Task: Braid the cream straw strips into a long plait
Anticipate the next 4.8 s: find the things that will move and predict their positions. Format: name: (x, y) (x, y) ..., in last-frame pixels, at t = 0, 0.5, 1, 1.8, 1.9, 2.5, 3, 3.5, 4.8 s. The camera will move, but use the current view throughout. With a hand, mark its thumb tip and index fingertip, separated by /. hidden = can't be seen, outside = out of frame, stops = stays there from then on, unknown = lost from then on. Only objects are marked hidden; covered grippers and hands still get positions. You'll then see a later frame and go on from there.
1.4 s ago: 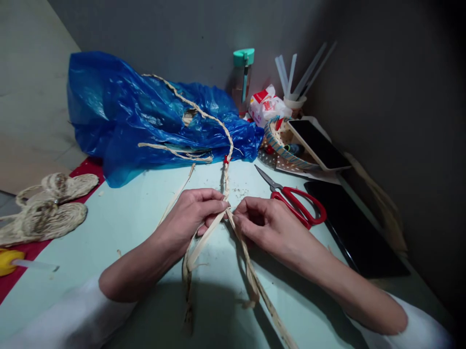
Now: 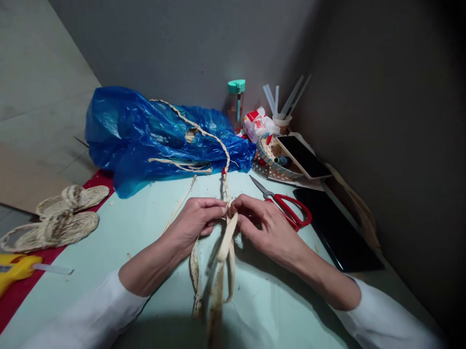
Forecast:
left hand: (231, 211)/(232, 214) (230, 211)/(227, 209) (224, 214)/(227, 216) (229, 207)/(230, 212) (229, 205)/(229, 209) (231, 204)/(227, 206) (226, 203)/(224, 205) (228, 209)/(225, 213) (231, 211)/(230, 220)
right hand: (237, 217)/(232, 221) (228, 215)/(235, 213) (230, 216)/(235, 222) (234, 206)/(240, 228) (234, 202)/(237, 233) (227, 217)/(220, 215) (230, 210)/(231, 208) (251, 192)/(251, 200) (248, 195)/(251, 169)

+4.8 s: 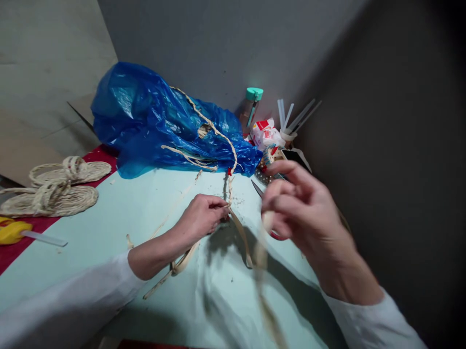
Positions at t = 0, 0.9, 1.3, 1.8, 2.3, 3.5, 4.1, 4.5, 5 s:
left hand: (236, 210)/(233, 218) (235, 208)/(233, 211) (232, 209)/(232, 215) (230, 201)/(225, 211) (228, 208)/(228, 212) (238, 213)/(236, 207) (234, 209)/(235, 211) (237, 208)/(236, 211) (236, 209)/(233, 214)
right hand: (271, 198)/(272, 176) (234, 204)/(232, 205) (232, 205)/(238, 221) (236, 202)/(244, 220) (234, 208)/(233, 220) (236, 207)/(234, 218) (236, 208)/(236, 221) (236, 213)/(230, 221) (244, 210)/(249, 227)

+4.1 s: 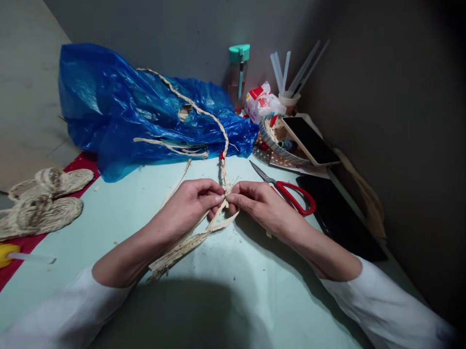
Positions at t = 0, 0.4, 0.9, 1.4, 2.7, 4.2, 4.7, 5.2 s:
left hand: (226, 198)/(228, 200) (229, 196)/(229, 200) (228, 197)/(225, 204) (228, 195)/(225, 202) (227, 194)/(227, 190) (221, 197)/(225, 196) (226, 210)/(228, 211) (222, 196)/(224, 195)
right hand: (229, 196)/(231, 211) (230, 202)/(224, 212) (238, 198)/(247, 216) (239, 206)/(246, 219) (222, 194)/(215, 205) (224, 199)/(230, 210) (226, 194)/(228, 202) (225, 197)/(227, 205)

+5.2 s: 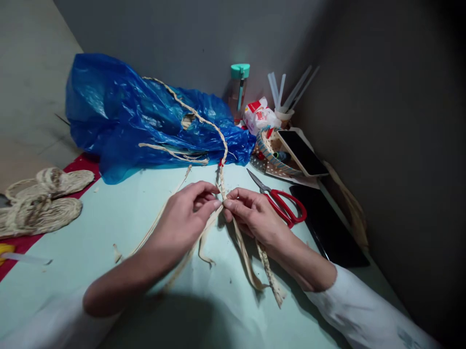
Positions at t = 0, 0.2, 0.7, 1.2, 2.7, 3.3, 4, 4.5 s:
left hand: (223, 202)/(224, 201) (230, 205)/(227, 212) (223, 212)/(216, 226) (222, 201)/(227, 217) (222, 197)/(224, 205) (225, 198)/(223, 196) (227, 191)/(223, 192) (225, 195)/(220, 195)
right hand: (225, 203)/(227, 210) (227, 202)/(227, 210) (234, 213)/(239, 220) (227, 247)/(215, 241) (224, 199)/(228, 202) (228, 199)/(227, 195) (224, 195)/(227, 196) (223, 201)/(223, 205)

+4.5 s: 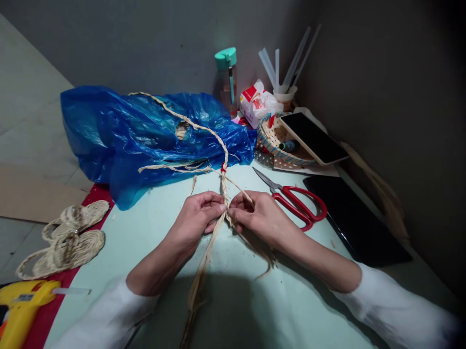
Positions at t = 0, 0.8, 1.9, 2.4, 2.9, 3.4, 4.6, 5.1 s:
thin cream straw strip: (250, 202) (249, 194) (256, 194) (254, 196) (245, 198) (245, 195) (250, 197) (247, 201)
right hand: (231, 211)/(232, 216) (236, 204)/(234, 207) (239, 199)/(235, 201) (232, 200)/(234, 206) (232, 207)/(232, 205) (233, 208)/(236, 204) (230, 211)/(234, 196) (229, 213)/(232, 202)

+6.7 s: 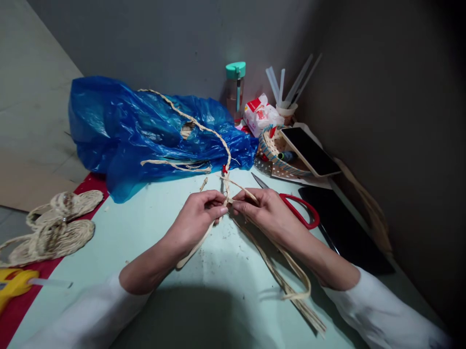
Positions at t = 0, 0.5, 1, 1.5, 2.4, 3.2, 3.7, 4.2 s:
thin cream straw strip: (254, 199) (252, 200) (270, 180) (267, 194) (265, 224) (240, 202) (253, 198) (253, 198)
long cream straw strip: hidden hidden hidden hidden (276, 266) (276, 266) (273, 284) (254, 272)
left hand: (230, 209)/(230, 207) (231, 202)/(228, 206) (227, 201)/(223, 207) (227, 201)/(221, 205) (229, 205)/(231, 205) (229, 199)/(228, 205) (229, 200)/(228, 202) (229, 201)/(230, 205)
right hand: (236, 206)/(232, 213) (233, 207)/(234, 218) (256, 180)/(254, 196) (257, 192)/(259, 179) (236, 198)/(233, 215) (241, 195)/(234, 199) (242, 227)/(246, 239) (240, 214)/(249, 227)

